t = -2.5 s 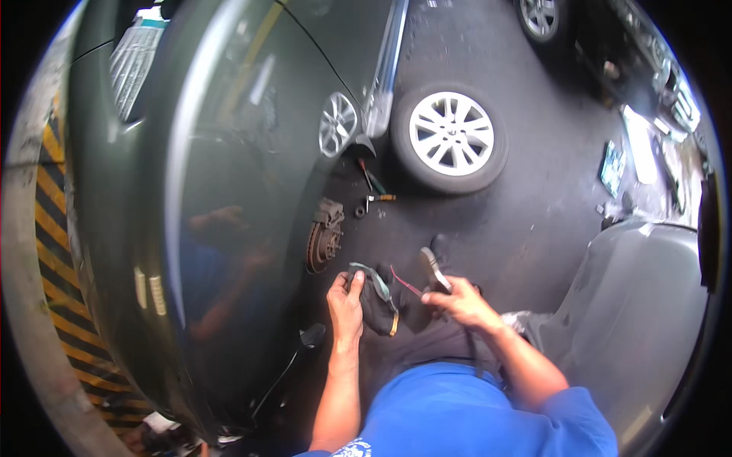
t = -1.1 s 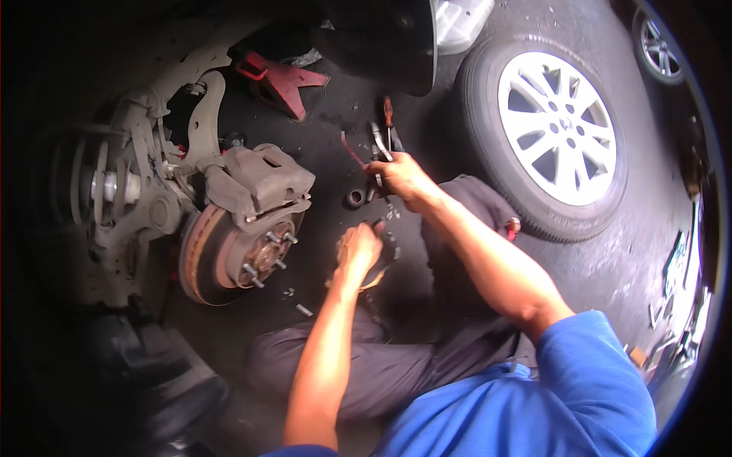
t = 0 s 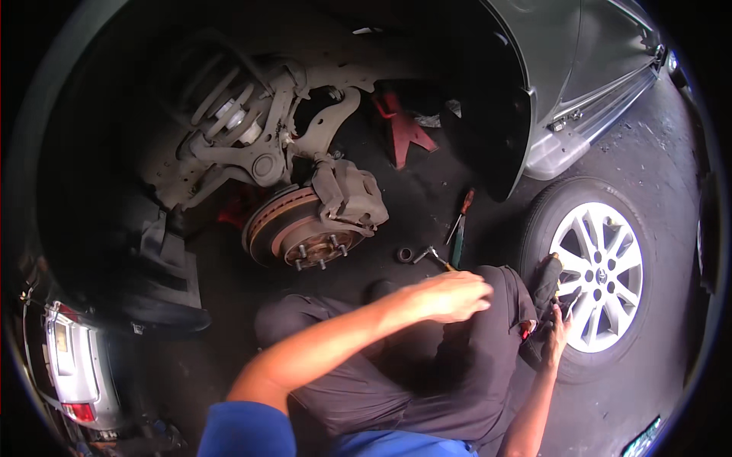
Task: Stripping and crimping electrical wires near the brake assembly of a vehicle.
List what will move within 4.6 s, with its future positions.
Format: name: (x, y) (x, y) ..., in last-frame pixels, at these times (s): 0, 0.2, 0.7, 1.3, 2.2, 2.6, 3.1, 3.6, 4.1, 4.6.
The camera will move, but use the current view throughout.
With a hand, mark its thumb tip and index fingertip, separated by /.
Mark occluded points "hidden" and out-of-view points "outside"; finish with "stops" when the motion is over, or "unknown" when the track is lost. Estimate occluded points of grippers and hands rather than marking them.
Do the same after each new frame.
metal cutting pliers: (567, 308) (554, 295) (549, 291) (559, 301) (490, 170) (463, 182) (476, 194) (474, 199) (462, 201) (465, 202)
short red wire: hidden hidden hidden hidden (455, 147) (423, 167) (428, 182) (436, 173) (447, 177) (454, 182)
dark rag with yellow trim: (548, 286) (545, 282) (537, 279) (539, 284) (551, 263) stops
left hand: (498, 305)/(498, 299) (464, 309)/(464, 294) (446, 309)/(444, 292) (440, 308)/(438, 290) (457, 170)/(461, 161) (427, 172)/(432, 164) (429, 181)/(432, 177) (434, 177)/(436, 179) (445, 181)/(442, 183) (451, 186)/(446, 185)
right hand: (560, 309)/(561, 304) (551, 311)/(562, 302) (542, 312)/(551, 293) (546, 312)/(558, 306) (469, 194)/(468, 184) (454, 190)/(457, 203) (466, 201)/(474, 201) (465, 213)/(460, 212) (461, 215)/(467, 193) (465, 215)/(474, 192)

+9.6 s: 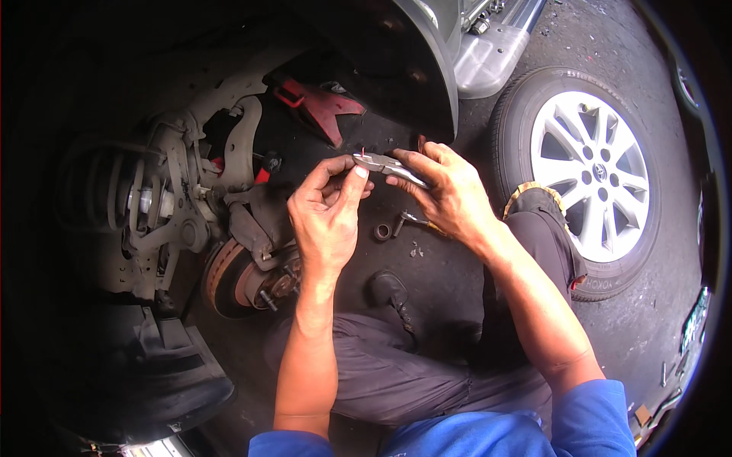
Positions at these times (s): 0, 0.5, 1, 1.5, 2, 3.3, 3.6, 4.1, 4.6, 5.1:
metal cutting pliers: (389, 168) (389, 169) (391, 169) (389, 169) (394, 168) (393, 164) (399, 163) (384, 198) (374, 212) (398, 190)
short red wire: (363, 157) (363, 158) (364, 160) (363, 158) (367, 159) (349, 150) (369, 160) (361, 187) (356, 203) (374, 201)
left hand: (361, 168)/(360, 161) (359, 169)/(361, 163) (357, 173)/(363, 165) (357, 172)/(364, 165) (361, 171)/(366, 165) (307, 157)/(337, 129) (370, 161)/(372, 156) (356, 188)/(367, 205) (350, 202)/(363, 213) (380, 206)/(391, 215)
right hand: (398, 184)/(400, 153) (398, 184)/(399, 152) (399, 184)/(397, 151) (397, 187)/(397, 152) (398, 185)/(399, 150) (399, 179)/(401, 145) (404, 178)/(407, 147) (378, 210)/(391, 202) (371, 220)/(383, 220) (390, 193)/(398, 203)

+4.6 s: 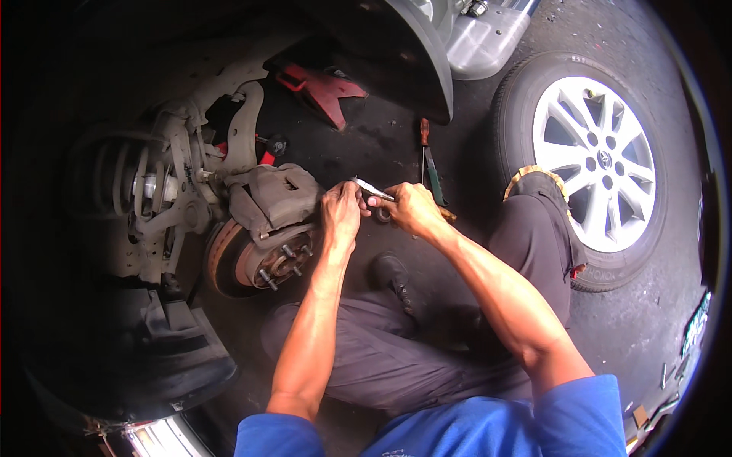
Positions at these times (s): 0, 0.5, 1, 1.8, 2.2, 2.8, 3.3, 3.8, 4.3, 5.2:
metal cutting pliers: (374, 192) (397, 170) (392, 133) (396, 126) (393, 130) (401, 119) (405, 115) (396, 122) stops
short red wire: (356, 183) (372, 181) (382, 172) (380, 177) (382, 177) (373, 166) (376, 163) (373, 170) (373, 162) (370, 157)
left hand: (350, 182)/(363, 193) (377, 185)/(389, 195) (382, 177)/(379, 178) (377, 182)/(384, 182) (386, 188)/(382, 186) (348, 158)/(374, 169) (373, 168)/(375, 158) (373, 175)/(366, 173) (366, 172)/(361, 171) (363, 173)/(357, 169)
right hand: (370, 200)/(383, 201) (389, 173)/(397, 184) (383, 163)/(388, 166) (384, 158)/(387, 159) (382, 162)/(385, 164) (384, 149)/(387, 151) stops

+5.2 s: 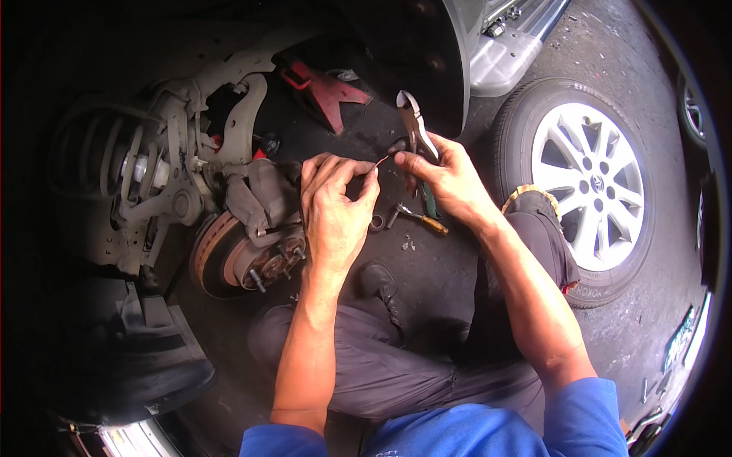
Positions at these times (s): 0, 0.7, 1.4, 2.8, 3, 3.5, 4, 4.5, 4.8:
metal cutting pliers: (415, 127) (425, 121) (418, 124) (420, 132) (405, 139) (407, 146) (399, 152) (391, 168) (388, 167)
short red wire: (381, 161) (371, 162) (367, 163) (347, 154) (341, 156) (345, 146) (352, 139) (358, 143) (359, 144)
left hand: (372, 177)/(367, 172) (354, 156)/(361, 157) (329, 146)/(367, 152) (347, 156)/(355, 142) (341, 162)/(346, 147) (357, 160)/(369, 150) (348, 156)/(354, 149) stops
right hand: (396, 156)/(394, 156) (398, 150)/(402, 156) (396, 155)/(398, 154) (392, 159)/(397, 166) (391, 166)/(391, 173) (385, 169)/(384, 171) (383, 173)/(390, 176) (382, 187)/(387, 167) (383, 185)/(392, 168)

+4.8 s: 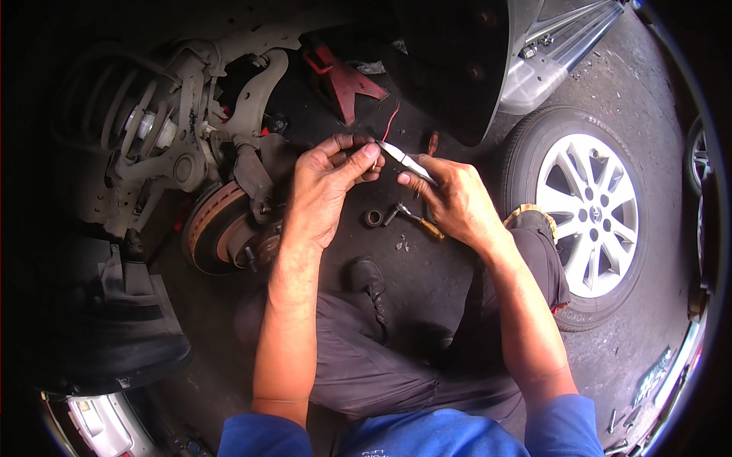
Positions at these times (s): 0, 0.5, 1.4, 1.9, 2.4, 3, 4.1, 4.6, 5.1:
left hand: (370, 146)/(374, 143) (375, 150)/(382, 152) (368, 143)/(379, 153) (375, 149)/(382, 152) (375, 150)/(381, 153) (364, 140)/(374, 148) (363, 144)/(374, 153) (374, 152)/(381, 155) (376, 153)/(382, 156)

